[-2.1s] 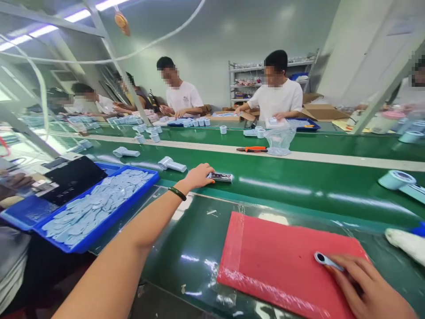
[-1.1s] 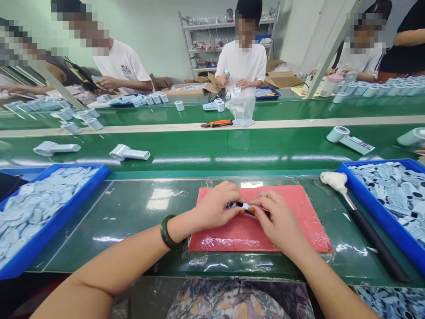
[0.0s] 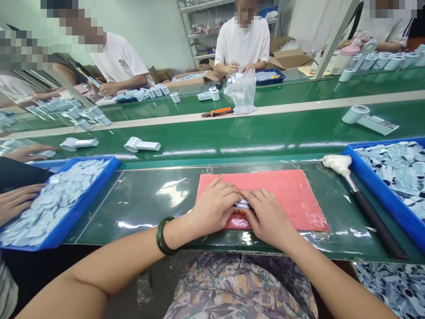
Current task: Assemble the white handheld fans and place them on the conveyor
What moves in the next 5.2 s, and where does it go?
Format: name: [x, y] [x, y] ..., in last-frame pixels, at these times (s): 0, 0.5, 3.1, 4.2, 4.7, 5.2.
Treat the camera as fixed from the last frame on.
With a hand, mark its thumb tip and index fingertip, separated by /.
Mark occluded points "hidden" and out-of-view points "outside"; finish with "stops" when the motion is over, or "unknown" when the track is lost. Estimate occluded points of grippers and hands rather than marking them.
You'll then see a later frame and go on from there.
white handheld fan: [240, 206] [241, 200] [246, 126] stops
white handheld fan: [141, 144] [141, 144] [255, 195] hidden hidden [238, 198]
small fan handle cover: hidden hidden [290, 188] hidden hidden [250, 198]
left hand: [234, 204]/[241, 201] [236, 203]/[240, 201] [242, 194]/[243, 183] unknown
right hand: [245, 207]/[239, 196] [247, 206]/[240, 195] [299, 193]/[294, 192] unknown

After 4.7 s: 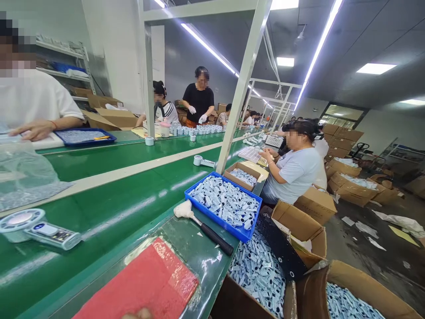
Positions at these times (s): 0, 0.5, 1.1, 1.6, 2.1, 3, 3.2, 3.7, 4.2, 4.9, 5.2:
white handheld fan: hidden outside outside [3, 253] stops
small fan handle cover: hidden hidden hidden hidden hidden [219, 205] [219, 204] [218, 208] [231, 216] [244, 219] [249, 220]

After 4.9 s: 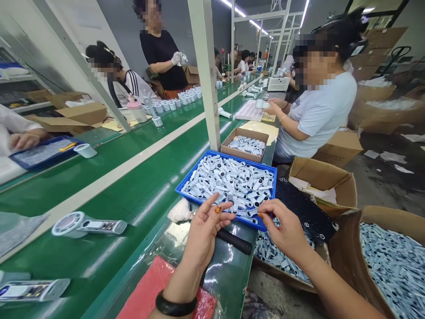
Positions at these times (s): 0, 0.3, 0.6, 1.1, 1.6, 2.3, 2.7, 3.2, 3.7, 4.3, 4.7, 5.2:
left hand: [224, 205]/[219, 195] [225, 208]/[222, 198] [226, 209]/[225, 201] [227, 210]/[227, 203] [228, 211]/[229, 206] [229, 213]/[231, 208] [230, 213]/[231, 209] [232, 215]/[232, 210] [235, 217]/[234, 211] [236, 217]/[235, 212] [238, 220]/[236, 214] [238, 221]/[238, 215]
right hand: [264, 213]/[259, 215] [271, 207]/[268, 208] [278, 200]/[275, 201] [270, 181]/[268, 181] [253, 199]/[250, 203] [221, 168]/[219, 169] [228, 195]/[227, 199] [249, 190]/[247, 193] [255, 186]/[254, 187] [248, 189]/[247, 191] [225, 165]/[223, 166] [214, 170]/[214, 171]

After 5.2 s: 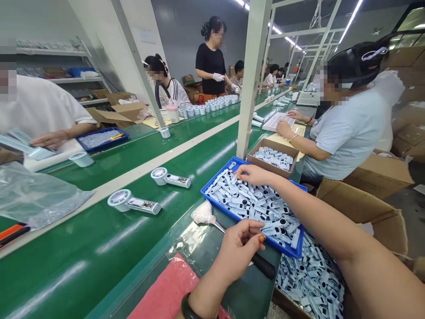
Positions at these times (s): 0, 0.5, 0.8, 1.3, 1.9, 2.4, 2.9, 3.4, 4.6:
left hand: [267, 237]/[265, 230] [270, 238]/[265, 230] [270, 239]/[266, 232] [268, 240]/[267, 232] [271, 239]/[267, 232] [270, 238]/[266, 230] [270, 237]/[266, 229] [272, 238]/[267, 229] [253, 219]/[246, 215]
right hand: [239, 177]/[239, 178] [266, 214]/[264, 217] [278, 198]/[276, 200] [258, 187]/[257, 188] [286, 183]/[286, 184] [272, 185]/[274, 188] [278, 170]/[277, 172] [276, 206]/[274, 207] [251, 209]/[249, 209]

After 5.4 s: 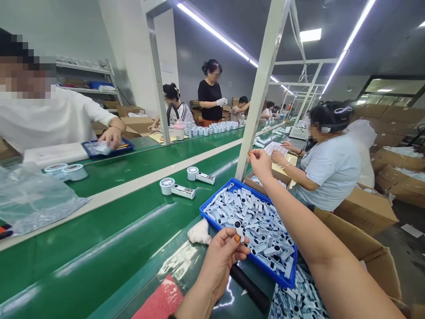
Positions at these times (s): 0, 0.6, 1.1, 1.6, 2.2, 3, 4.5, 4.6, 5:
right hand: [250, 154]/[250, 153] [249, 150]/[252, 146] [267, 205]/[266, 206] [269, 235]/[267, 230] [262, 231]/[259, 224] [256, 243]/[251, 241] [248, 154]/[251, 152] [248, 156]/[252, 153] [258, 231]/[254, 223]

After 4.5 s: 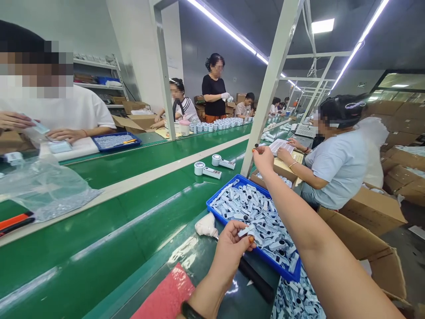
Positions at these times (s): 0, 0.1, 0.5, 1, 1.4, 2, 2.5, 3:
small fan handle cover: hidden hidden [254, 227] [201, 313] outside outside outside outside
right hand: [255, 149]/[257, 147] [255, 152]/[258, 148] [264, 224]/[259, 217] [205, 315]/[202, 300] outside outside outside outside

